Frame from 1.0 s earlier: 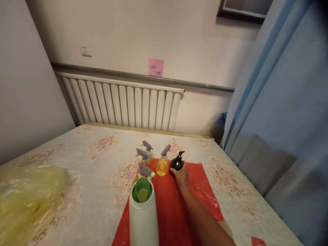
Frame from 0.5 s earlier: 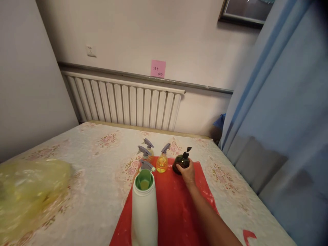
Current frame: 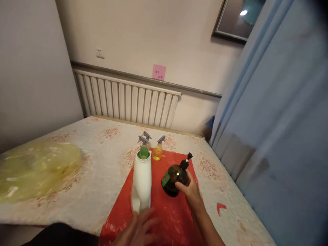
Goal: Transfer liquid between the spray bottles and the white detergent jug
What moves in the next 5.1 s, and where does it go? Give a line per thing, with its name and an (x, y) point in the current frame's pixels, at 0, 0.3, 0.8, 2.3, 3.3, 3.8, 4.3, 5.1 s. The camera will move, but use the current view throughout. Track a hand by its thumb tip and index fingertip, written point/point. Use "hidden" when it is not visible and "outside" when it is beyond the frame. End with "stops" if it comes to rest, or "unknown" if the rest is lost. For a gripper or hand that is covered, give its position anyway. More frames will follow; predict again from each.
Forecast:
dark brown bottle with green label: (174, 180) (169, 216) (161, 243) outside (147, 240) (160, 227) (174, 194) (160, 155)
black pump head with white tube: (187, 160) (179, 184) (178, 214) (184, 191) (165, 178) stops
right hand: (175, 181)/(179, 168) (171, 228)/(176, 194) (165, 215)/(167, 225) (186, 194)/(186, 186) (168, 186)/(169, 181) outside/(168, 204) (169, 208)/(179, 177) (162, 164)/(161, 144)

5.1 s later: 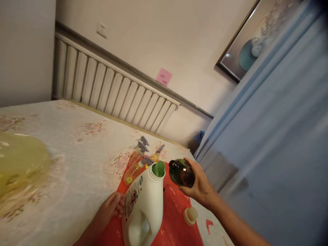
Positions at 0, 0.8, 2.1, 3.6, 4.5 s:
dark brown bottle with green label: (182, 173) (179, 169) (179, 167) (179, 166) (179, 165)
right hand: (182, 184)/(184, 160) (183, 179)/(179, 156) (185, 176)/(177, 154) (187, 174)/(176, 154) (188, 170)/(176, 153)

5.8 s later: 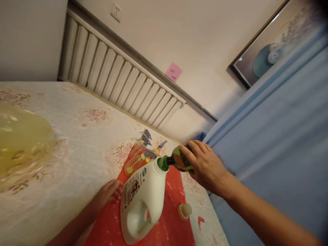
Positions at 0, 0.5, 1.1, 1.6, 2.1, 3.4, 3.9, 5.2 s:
dark brown bottle with green label: (182, 159) (181, 158) (180, 158) (183, 163) (191, 234) outside outside outside
black pump head with white tube: hidden hidden hidden (163, 187) (163, 187) hidden (209, 200) (190, 234)
left hand: (120, 180)/(122, 187) (120, 180)/(122, 187) (120, 180)/(122, 187) (113, 184)/(117, 189) (141, 244)/(151, 244) outside/(159, 243) outside outside
right hand: (191, 163)/(179, 147) (190, 160)/(176, 148) (191, 159)/(175, 148) (187, 170)/(183, 150) outside/(189, 210) unknown

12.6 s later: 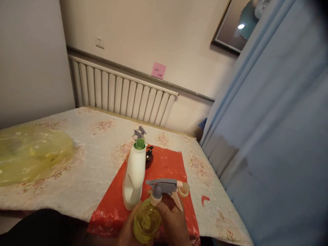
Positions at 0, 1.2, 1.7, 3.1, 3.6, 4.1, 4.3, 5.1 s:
clear yellow ribbed spray bottle: (147, 221) (147, 218) (146, 218) (140, 213) (149, 209) (162, 181) (162, 166) (156, 150)
gray and pink spray head with tube: (165, 188) (189, 166) (190, 165) (157, 164) (157, 164) (157, 164) (157, 164) hidden
left hand: (148, 202)/(156, 211) (145, 202)/(154, 212) (144, 202)/(153, 211) (140, 195)/(150, 210) (142, 199)/(152, 197) (117, 185)/(120, 191) (116, 163)/(118, 168) (122, 170)/(124, 168)
right hand: (153, 202)/(155, 189) (181, 172)/(185, 165) (185, 169)/(187, 165) (154, 195)/(153, 185) (143, 230)/(153, 196) (157, 190)/(165, 169) (157, 174)/(164, 157) (155, 159)/(156, 142)

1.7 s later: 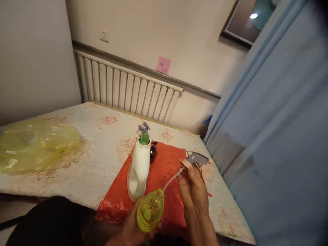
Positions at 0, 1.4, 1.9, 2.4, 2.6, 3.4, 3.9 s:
clear yellow ribbed spray bottle: (151, 210) (144, 204) (154, 202) (166, 175) (166, 161) (160, 146) (161, 144)
gray and pink spray head with tube: (195, 161) (160, 159) (160, 159) (160, 159) (160, 159) hidden hidden
left hand: (149, 195)/(157, 203) (145, 188)/(154, 202) (146, 192)/(157, 191) (123, 178)/(125, 184) (121, 157)/(123, 162) (127, 163)/(128, 162) (127, 164)/(128, 164)
right hand: (190, 165)/(192, 160) (158, 188)/(157, 180) (147, 220)/(157, 189) (161, 184)/(169, 164) (162, 169)/(168, 152) (160, 154)/(161, 138) (163, 152)/(162, 136)

